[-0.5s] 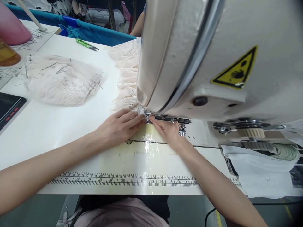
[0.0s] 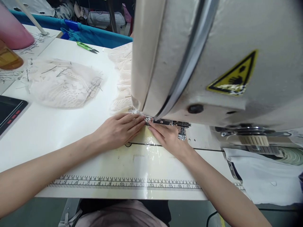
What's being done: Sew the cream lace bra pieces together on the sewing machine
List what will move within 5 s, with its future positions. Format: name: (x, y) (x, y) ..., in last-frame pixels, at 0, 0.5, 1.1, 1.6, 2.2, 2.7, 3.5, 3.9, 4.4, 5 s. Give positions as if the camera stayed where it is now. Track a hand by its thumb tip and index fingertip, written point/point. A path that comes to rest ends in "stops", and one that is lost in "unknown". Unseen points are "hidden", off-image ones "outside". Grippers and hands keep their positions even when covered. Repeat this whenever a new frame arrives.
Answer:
chain of sewn cream lace pieces: (124, 93) (124, 92) (123, 91) (121, 92) (125, 88) (131, 85) (127, 85) stops
cream lace bra cup piece: (63, 83) (63, 83) (63, 83) (63, 83) (63, 83) (63, 83) outside (115, 154) (130, 156) (129, 156)
left hand: (136, 129)/(146, 123) (139, 129)/(145, 123) (140, 129)/(143, 119) (140, 131)/(143, 119) (141, 132)/(143, 116) (142, 136)/(142, 120) unknown
right hand: (151, 129)/(149, 122) (151, 128)/(150, 122) (154, 131)/(146, 123) (150, 132)/(145, 122) (147, 133)/(146, 120) (156, 133)/(150, 125) (154, 128)/(152, 122) (155, 124)/(152, 120) (158, 128)/(151, 123) (162, 131)/(151, 131)

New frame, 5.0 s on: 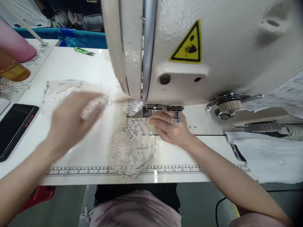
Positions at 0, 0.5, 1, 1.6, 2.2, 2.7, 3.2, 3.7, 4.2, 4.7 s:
cream lace bra cup piece: (133, 146) (139, 140) (140, 137) (140, 135) (138, 124) (139, 123) (138, 120) (138, 119) (138, 118) (136, 117)
left hand: (107, 110)/(107, 99) (146, 133)/(149, 117) (147, 130)/(147, 115) (147, 129)/(148, 115) (124, 142)/(130, 139) (139, 131)/(140, 135) (137, 132)/(146, 129) (138, 131)/(147, 126) (136, 129)/(144, 126) (129, 126)/(138, 122)
right hand: (161, 120)/(150, 122) (157, 119)/(148, 113) (156, 118)/(148, 112) (161, 119)/(150, 114) (153, 136)/(150, 133) (152, 133)/(148, 130) (151, 129)/(148, 130) (153, 127)/(149, 127) (151, 128)/(146, 128) (147, 127)/(139, 128)

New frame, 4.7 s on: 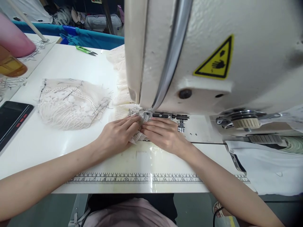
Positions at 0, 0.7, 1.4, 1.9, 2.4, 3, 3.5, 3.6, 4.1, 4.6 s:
cream lace bra cup piece: (137, 121) (137, 122) (138, 121) (138, 119) (137, 117) (136, 118) (136, 118) (137, 118) (136, 116) (134, 111)
left hand: (130, 131)/(139, 127) (138, 133)/(145, 120) (141, 131)/(148, 120) (134, 131)/(145, 123) (137, 131)/(144, 121) (142, 131)/(144, 120) (143, 130)/(146, 119) (142, 130)/(147, 119) (133, 128)/(142, 122) (137, 127)/(145, 120)

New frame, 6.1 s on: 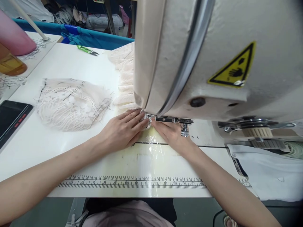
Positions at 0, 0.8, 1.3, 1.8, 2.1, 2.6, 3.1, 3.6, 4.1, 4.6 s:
cream lace bra cup piece: (135, 111) (132, 108) (129, 106) (128, 105) (127, 103) (127, 106) (128, 109) stops
cream lace bra cup piece: (72, 104) (72, 104) (72, 104) (72, 104) (72, 104) (72, 104) (66, 103) (143, 149) (136, 146) (135, 144)
right hand: (154, 124)/(151, 125) (149, 134)/(147, 124) (148, 133)/(147, 121) (149, 132)/(148, 120) (150, 130)/(150, 121) (157, 129)/(152, 120) (159, 128)/(150, 123) (161, 133)/(146, 132) (162, 128)/(153, 131) (160, 130)/(150, 127)

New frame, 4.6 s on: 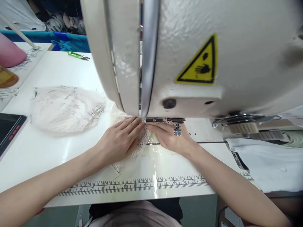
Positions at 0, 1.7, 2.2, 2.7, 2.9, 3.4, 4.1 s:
cream lace bra cup piece: (133, 146) hidden hidden (132, 131) (139, 133) (137, 129) (136, 132)

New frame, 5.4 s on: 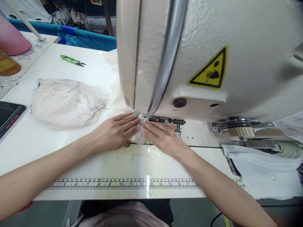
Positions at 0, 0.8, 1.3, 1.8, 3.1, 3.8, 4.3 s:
left hand: (132, 132)/(140, 127) (132, 131)/(138, 125) (134, 132)/(140, 126) (136, 129)/(140, 123) (134, 132)/(130, 135) (132, 137)/(143, 124) (127, 133)/(142, 122)
right hand: (150, 129)/(142, 130) (152, 130)/(149, 134) (151, 131)/(145, 130) (154, 127)/(147, 127) (142, 139)/(139, 142) (140, 141)/(138, 142) (139, 140)/(137, 142)

